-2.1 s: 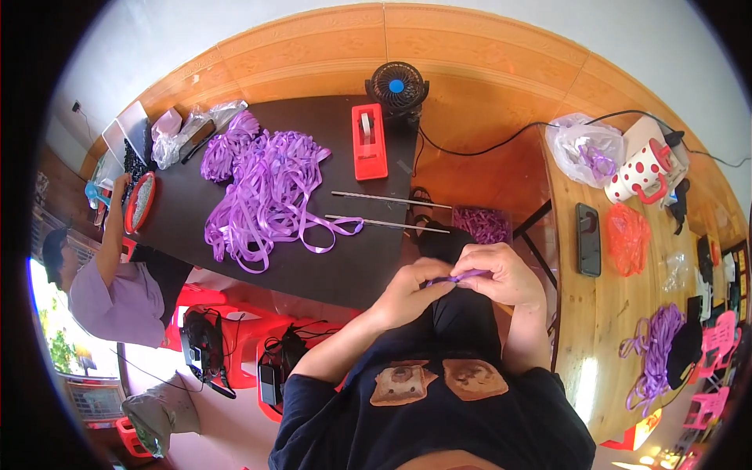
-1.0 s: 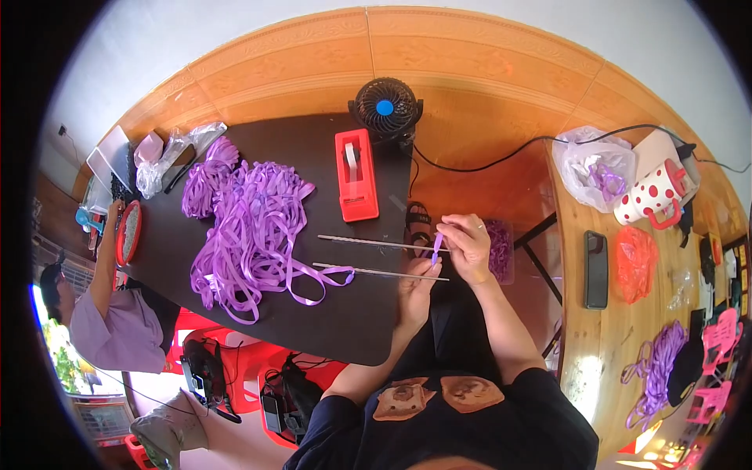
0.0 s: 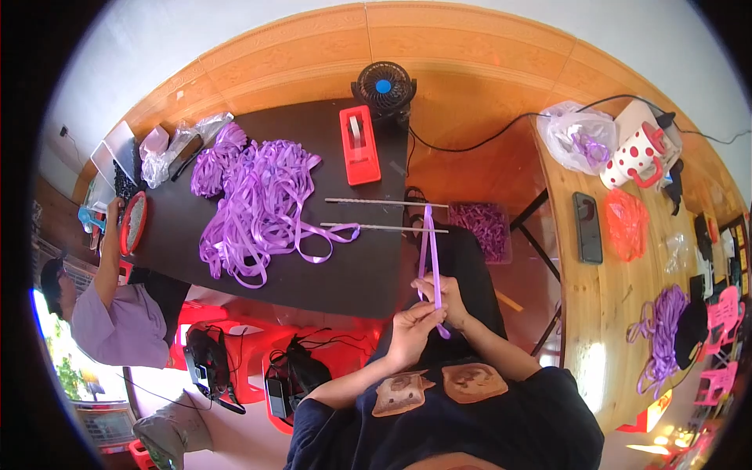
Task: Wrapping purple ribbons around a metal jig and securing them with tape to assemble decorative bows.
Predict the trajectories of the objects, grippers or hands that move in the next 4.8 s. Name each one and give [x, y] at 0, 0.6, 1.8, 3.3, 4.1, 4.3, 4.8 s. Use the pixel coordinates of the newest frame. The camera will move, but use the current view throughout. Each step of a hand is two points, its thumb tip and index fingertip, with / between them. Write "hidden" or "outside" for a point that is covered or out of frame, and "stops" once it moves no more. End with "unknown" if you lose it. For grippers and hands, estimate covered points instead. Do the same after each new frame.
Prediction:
purple ribbon loop: [432, 261] [425, 267] [424, 274] [431, 178] [431, 229] [427, 233] [429, 243]
left hand: [439, 314]/[445, 308] [419, 304]/[431, 299] [422, 314]/[422, 314] [436, 272]/[442, 266] [431, 233]/[437, 227] [424, 259]/[432, 259] [429, 273]/[438, 271]
right hand: [418, 286]/[418, 288] [422, 326]/[416, 330] [424, 348]/[425, 346] [435, 163]/[430, 173] [424, 244]/[417, 244] [427, 295]/[424, 309] [443, 306]/[436, 297]

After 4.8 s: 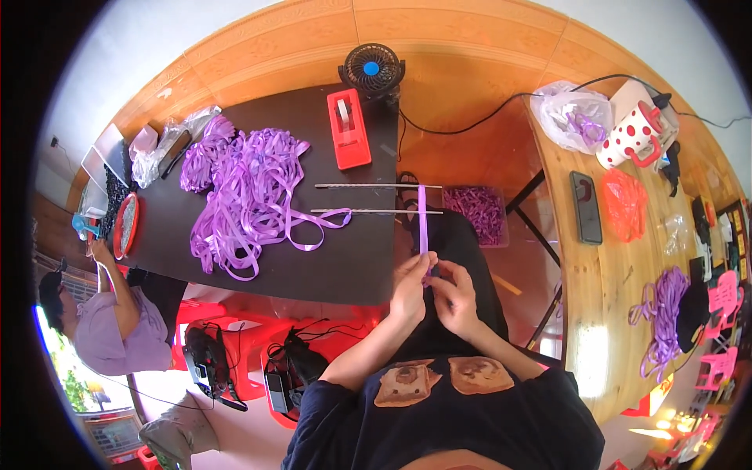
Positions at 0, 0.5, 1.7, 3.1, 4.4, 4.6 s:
purple ribbon loop: [423, 226] [421, 233] [423, 231] [421, 196] [418, 202] [417, 201]
left hand: [424, 257]/[433, 255] [421, 279]/[427, 276] [425, 294]/[425, 297] [421, 206]/[412, 188] [418, 227]/[425, 225] [421, 233]/[425, 227]
right hand: [440, 290]/[432, 281] [432, 312]/[422, 295] [428, 280]/[423, 272] [419, 183]/[419, 186] [418, 221]/[417, 217] [418, 219]/[415, 219]

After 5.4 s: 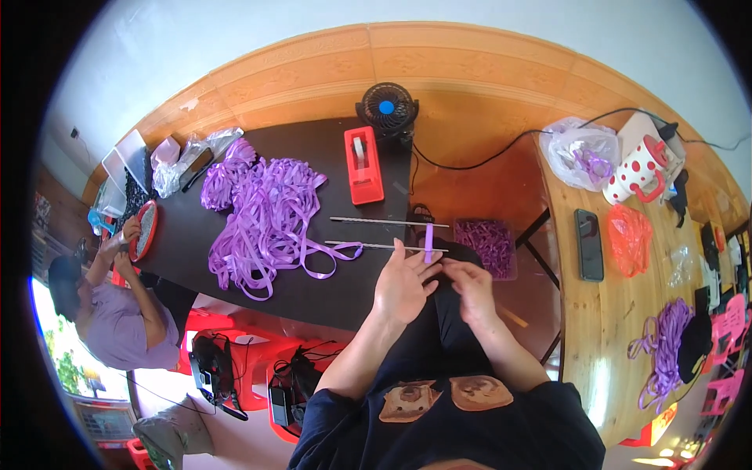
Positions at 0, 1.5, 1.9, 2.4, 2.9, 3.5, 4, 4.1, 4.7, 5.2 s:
strip of clear tape: hidden [367, 184] [384, 201] [425, 228] [428, 235] [433, 238] [438, 240] [441, 242] [432, 246] [433, 245]
right hand: [450, 269]/[445, 267] [369, 197]/[372, 203] [385, 202]/[390, 205] [438, 239]/[443, 241] [434, 245]/[442, 243] [435, 246]/[440, 244] [444, 230]/[457, 237] [461, 228]/[457, 239] [433, 248]/[426, 230] [427, 242]/[422, 224]

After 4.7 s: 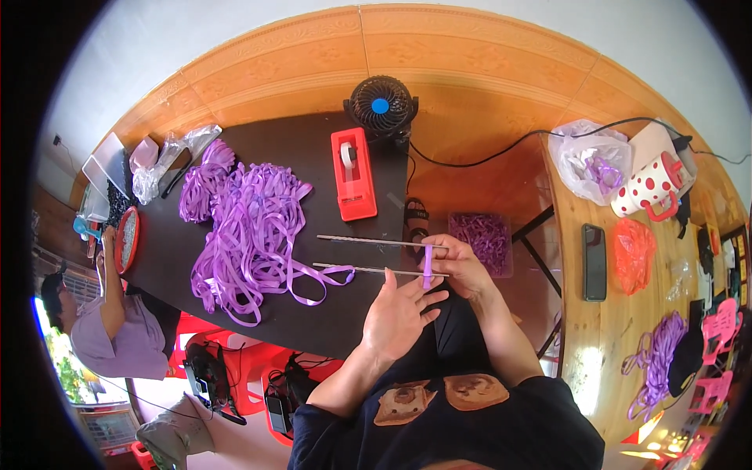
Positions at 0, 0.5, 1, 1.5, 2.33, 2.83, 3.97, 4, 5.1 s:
purple ribbon loop: [331, 275] [331, 275] [331, 275] [331, 275] [331, 275] [331, 275] [329, 275] [327, 275] [439, 394]
left hand: [385, 270]/[437, 276] [386, 271]/[439, 276] [385, 268]/[438, 273] [385, 268]/[438, 275] [389, 269]/[439, 275] [385, 270]/[437, 276] [354, 287]/[345, 280] [351, 287]/[342, 280] [445, 419]/[451, 408]
right hand: [431, 263]/[424, 242] [425, 257]/[419, 235] [457, 229]/[420, 233] [447, 250]/[449, 252] [431, 260]/[435, 258] [426, 258]/[411, 254] [508, 233]/[511, 226] [502, 237]/[506, 229] [496, 417]/[485, 405]

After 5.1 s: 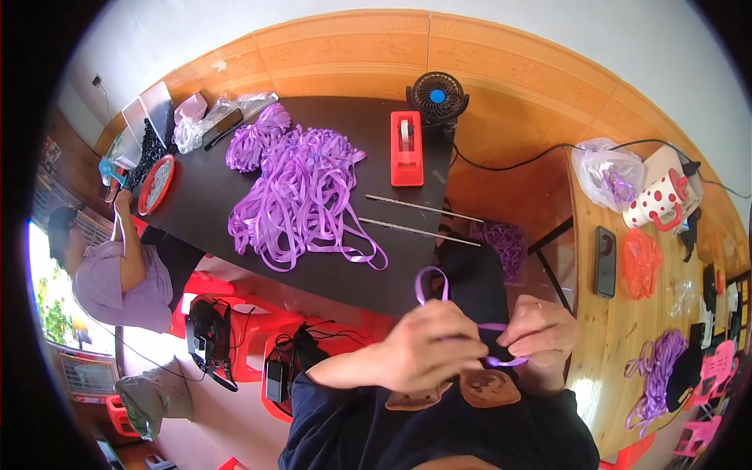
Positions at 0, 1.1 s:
purple ribbon loop: [476, 328] [496, 291]
left hand: [473, 366]/[482, 349] [481, 319]/[489, 310]
right hand: [524, 360]/[514, 349] [506, 271]/[510, 263]

